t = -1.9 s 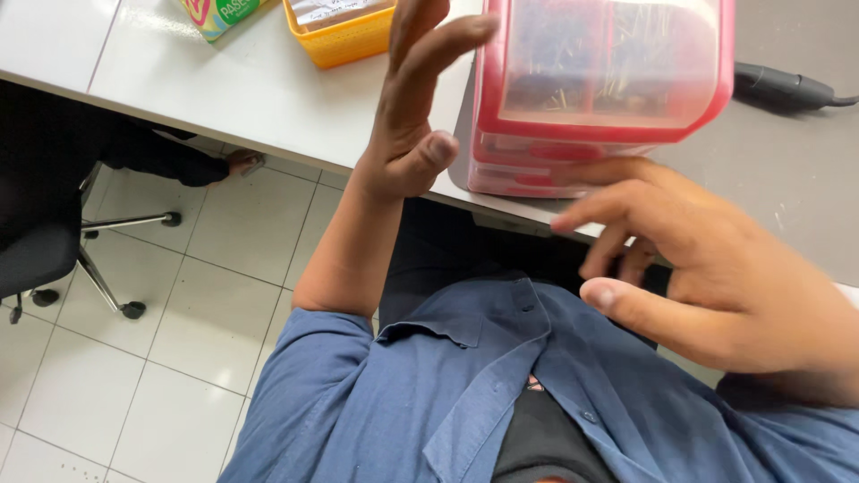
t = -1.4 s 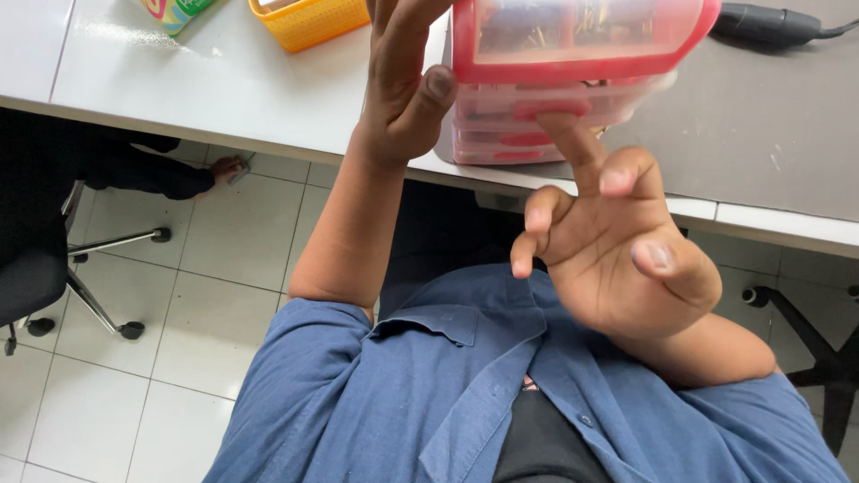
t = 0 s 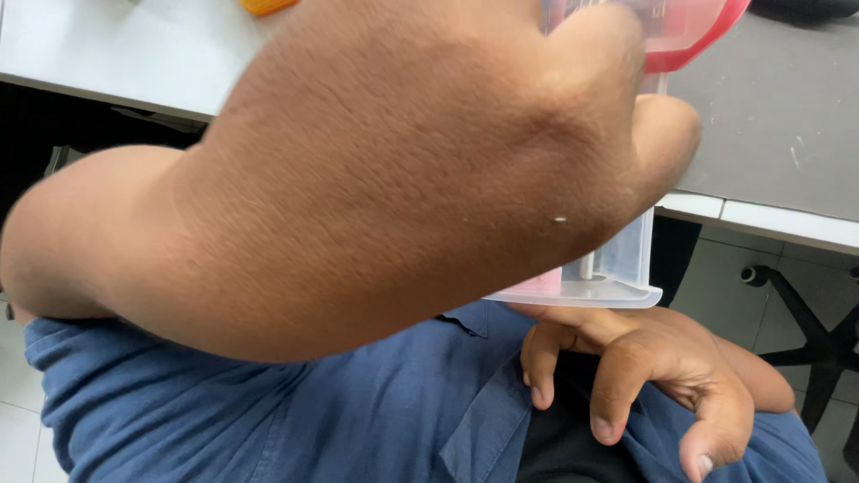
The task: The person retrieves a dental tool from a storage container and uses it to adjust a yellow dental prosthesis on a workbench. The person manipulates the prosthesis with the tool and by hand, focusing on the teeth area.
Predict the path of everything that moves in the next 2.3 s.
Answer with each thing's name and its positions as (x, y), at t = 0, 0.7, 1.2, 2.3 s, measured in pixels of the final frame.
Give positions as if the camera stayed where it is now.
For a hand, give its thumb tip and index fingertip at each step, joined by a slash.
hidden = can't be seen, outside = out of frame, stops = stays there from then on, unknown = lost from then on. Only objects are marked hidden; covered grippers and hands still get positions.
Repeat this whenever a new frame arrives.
clear drawer with pink handle: (604, 255) (555, 226) (544, 202) (586, 197)
left hand: (510, 125)/(467, 153) (532, 113)/(544, 106) unknown
right hand: (705, 467)/(606, 435) (695, 427)/(614, 397) (691, 420)/(613, 388) (713, 435)/(616, 398)

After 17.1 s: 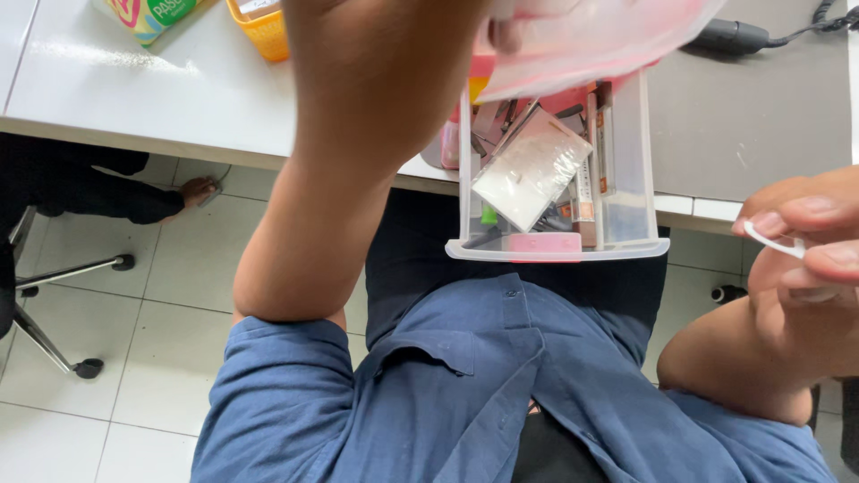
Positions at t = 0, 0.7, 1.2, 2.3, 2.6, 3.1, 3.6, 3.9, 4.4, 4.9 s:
blister pack of dental burs: hidden (613, 146) (588, 225) (647, 81) (695, 173) (638, 79) (520, 48) (444, 73) (549, 167) (554, 154)
clear zip bag with red stripe: hidden (556, 160) (568, 134) (560, 174) stops
white and purple sachet: hidden hidden hidden (491, 146) (588, 114) (566, 207) (566, 207) (566, 207) hidden hidden
white dental floss pick: (792, 247) (815, 304) (784, 324) (756, 313) (766, 310) (797, 313) hidden hidden hidden (710, 312)
right hand: (792, 270)/(802, 260) (748, 279)/(776, 269) (724, 310)/(756, 294) (697, 308)/(730, 285) (701, 304)/(736, 282) (715, 305)/(728, 280) (624, 208)/(618, 187) (646, 188)/(625, 171) (582, 221)/(578, 191) (705, 321)/(693, 286)

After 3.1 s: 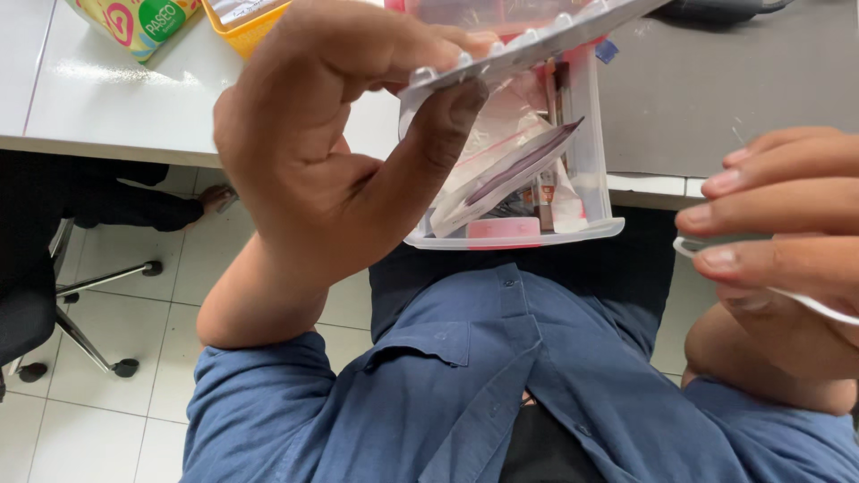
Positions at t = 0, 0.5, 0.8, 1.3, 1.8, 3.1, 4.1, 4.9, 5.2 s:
blister pack of dental burs: (537, 47) (428, 26) (345, 60) (470, 145) (495, 132) hidden hidden hidden hidden
white dental floss pick: (765, 283) hidden hidden hidden (681, 286) (736, 224) (713, 225) (737, 238) (738, 239)
left hand: (472, 89)/(429, 68) (340, 17)/outside (260, 104)/(230, 66) (436, 220)/(429, 198) (514, 221)/(512, 168) (551, 252)/(551, 191) (542, 250)/(539, 208) (542, 256)/(533, 220) (540, 257)/(535, 222)
right hand: (682, 277)/(693, 251) (577, 182)/(562, 160) (602, 159)/(572, 143) (545, 198)/(538, 167) (678, 295)/(661, 260) (792, 228)/(786, 253) (764, 208)/(768, 231) (770, 223)/(782, 239) (777, 224)/(784, 244)

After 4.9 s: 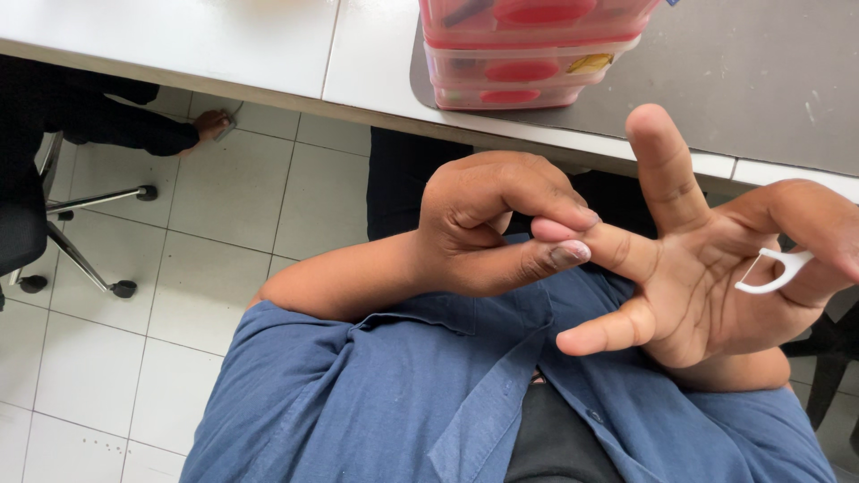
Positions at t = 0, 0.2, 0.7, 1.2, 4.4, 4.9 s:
pink plastic drawer organizer: (530, 47) (530, 47) (530, 47) (523, 9) outside outside
white dental floss pick: (799, 262) (801, 263) (847, 279) hidden hidden hidden
left hand: (580, 257)/(579, 217) (579, 258)/(581, 220) (551, 245)/(556, 158) (400, 98)/outside outside outside
right hand: (840, 250)/(854, 270) (849, 253)/(858, 277) outside outside unknown

